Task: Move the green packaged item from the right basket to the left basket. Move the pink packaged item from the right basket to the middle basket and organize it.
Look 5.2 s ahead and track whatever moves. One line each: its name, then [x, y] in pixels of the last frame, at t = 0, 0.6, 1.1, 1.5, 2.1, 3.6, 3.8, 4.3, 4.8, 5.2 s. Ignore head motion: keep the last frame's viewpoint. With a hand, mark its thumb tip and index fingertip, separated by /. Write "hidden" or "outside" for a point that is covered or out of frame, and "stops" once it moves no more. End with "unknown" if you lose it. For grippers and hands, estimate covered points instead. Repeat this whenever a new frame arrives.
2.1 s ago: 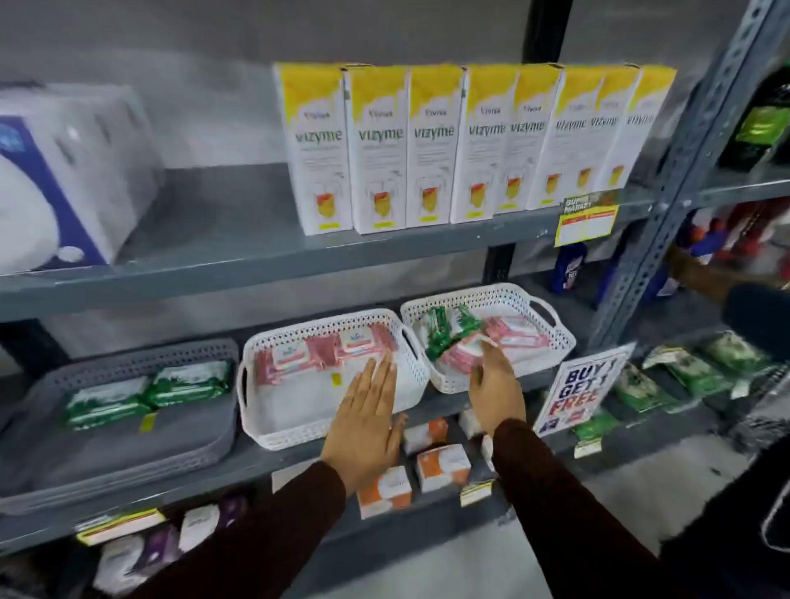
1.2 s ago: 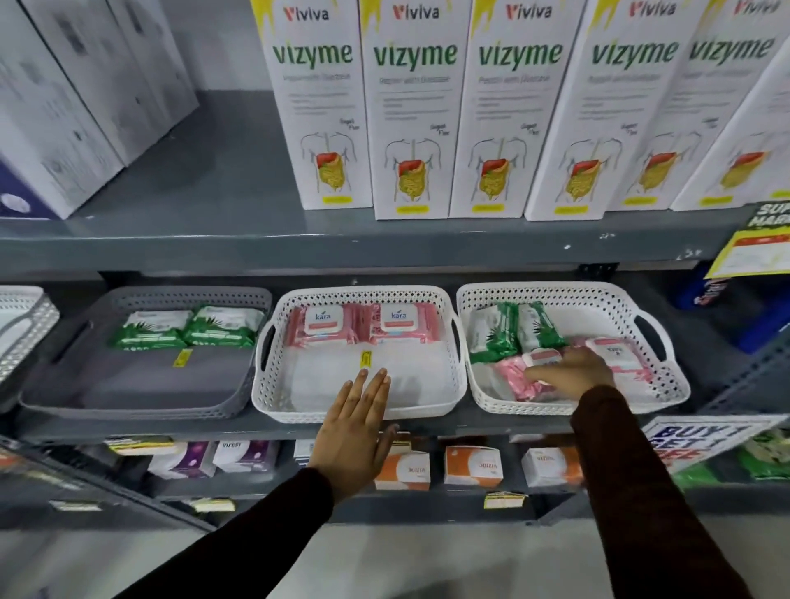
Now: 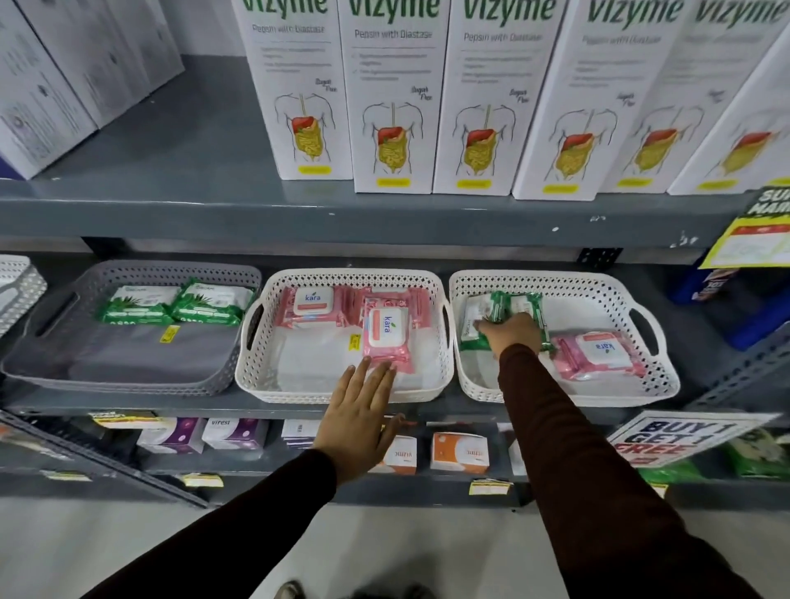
pink Kara wipes pack: [597, 354] [597, 354] [597, 354] [597, 354] [597, 354] [597, 354] [597, 354] [597, 354] [597, 354] [507, 340]
green and white wipes pack: [481, 319] [457, 284] [198, 304] [193, 324] [203, 326] stops
green and white wipes pack: [530, 314] [530, 314] [530, 314] [530, 314] [516, 319] [162, 308] [123, 305] [132, 327] stops
left hand: [400, 414]/[389, 369] [327, 414]/[313, 375] [152, 419]/[141, 377] [175, 412]/[171, 373] [411, 416]/[399, 368] [111, 403]/[103, 372] [80, 402]/[74, 371] [217, 409]/[204, 373] [370, 410]/[353, 374] [372, 418]/[357, 378]
right hand: [471, 321]/[493, 336] [456, 297]/[476, 295] [204, 316]/[193, 301] [205, 326]/[207, 310] [508, 343]/[523, 328] [145, 339]/[166, 321] [126, 335]/[139, 325] [288, 319]/[285, 305] [525, 348]/[565, 325] [535, 353]/[561, 346]

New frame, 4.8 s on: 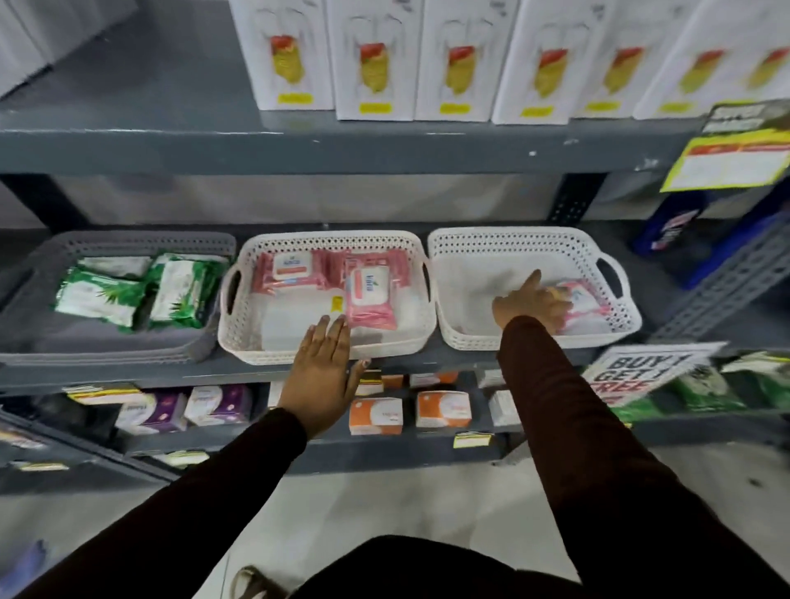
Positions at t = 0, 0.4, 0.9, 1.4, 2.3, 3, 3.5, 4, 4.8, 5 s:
pink Kara wipes pack: [369, 293] [369, 293] [369, 293] [369, 293] [372, 314] [370, 303] [391, 299] [378, 303] stops
pink Kara wipes pack: [578, 300] [494, 291] [337, 274] [303, 309] [307, 306] [293, 311] [293, 311] [291, 316] stops
left hand: [362, 361]/[342, 330] [365, 367]/[347, 333] [298, 372]/[280, 343] [277, 323]/[274, 342] [317, 307]/[300, 290] [344, 316]/[349, 316] [248, 283]/[262, 297] [258, 245]/[288, 281] [250, 239]/[278, 288] [269, 253]/[278, 289]
right hand: [506, 299]/[543, 275] [515, 304]/[539, 296] [325, 309]/[327, 294] [361, 285]/[327, 268] [358, 316]/[373, 286] [379, 318]/[384, 296] [342, 293]/[329, 293] [307, 304]/[304, 309] [302, 298]/[298, 306] [308, 307]/[297, 303]

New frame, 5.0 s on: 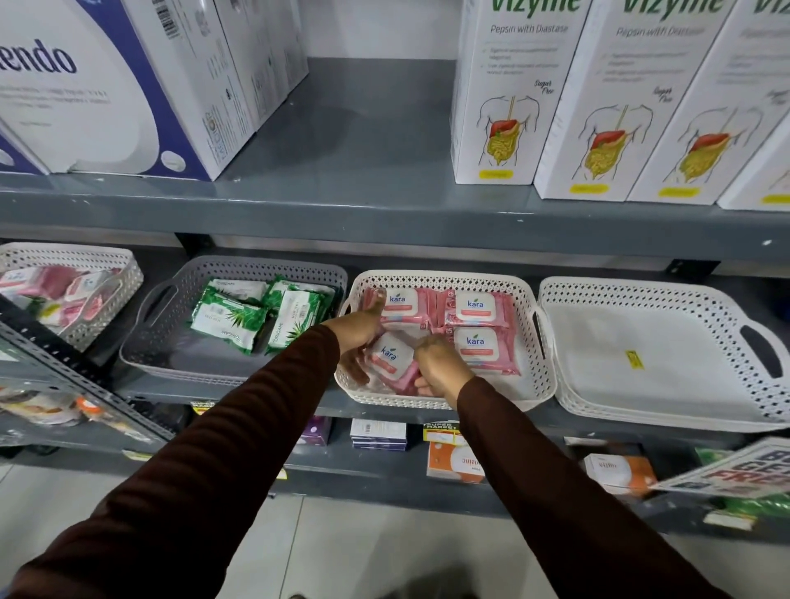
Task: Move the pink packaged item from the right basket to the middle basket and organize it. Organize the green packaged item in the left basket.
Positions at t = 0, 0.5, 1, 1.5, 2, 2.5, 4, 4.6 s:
pink Kara wipes pack: [390, 358] [398, 346] [410, 344] stops
green and white wipes pack: [296, 319] [296, 319] [291, 323] [263, 331] [241, 334] [241, 334] [260, 328] [268, 330]
green and white wipes pack: [228, 319] [228, 319] [228, 319] [228, 319] [229, 327] [211, 336] [237, 330] [231, 330]
left hand: [391, 297]/[387, 328] [358, 293]/[388, 339] [248, 311]/[294, 335] [230, 302]/[259, 327] [162, 301]/[191, 313] [154, 273]/[194, 292] [224, 324]/[235, 296] [236, 299]/[243, 276]
right hand: [421, 352]/[409, 347] [426, 346]/[417, 325] [305, 293]/[307, 285] [295, 338]/[303, 332] [238, 320]/[239, 300] [210, 354]/[205, 337] [257, 346]/[270, 311] [261, 306]/[279, 281]

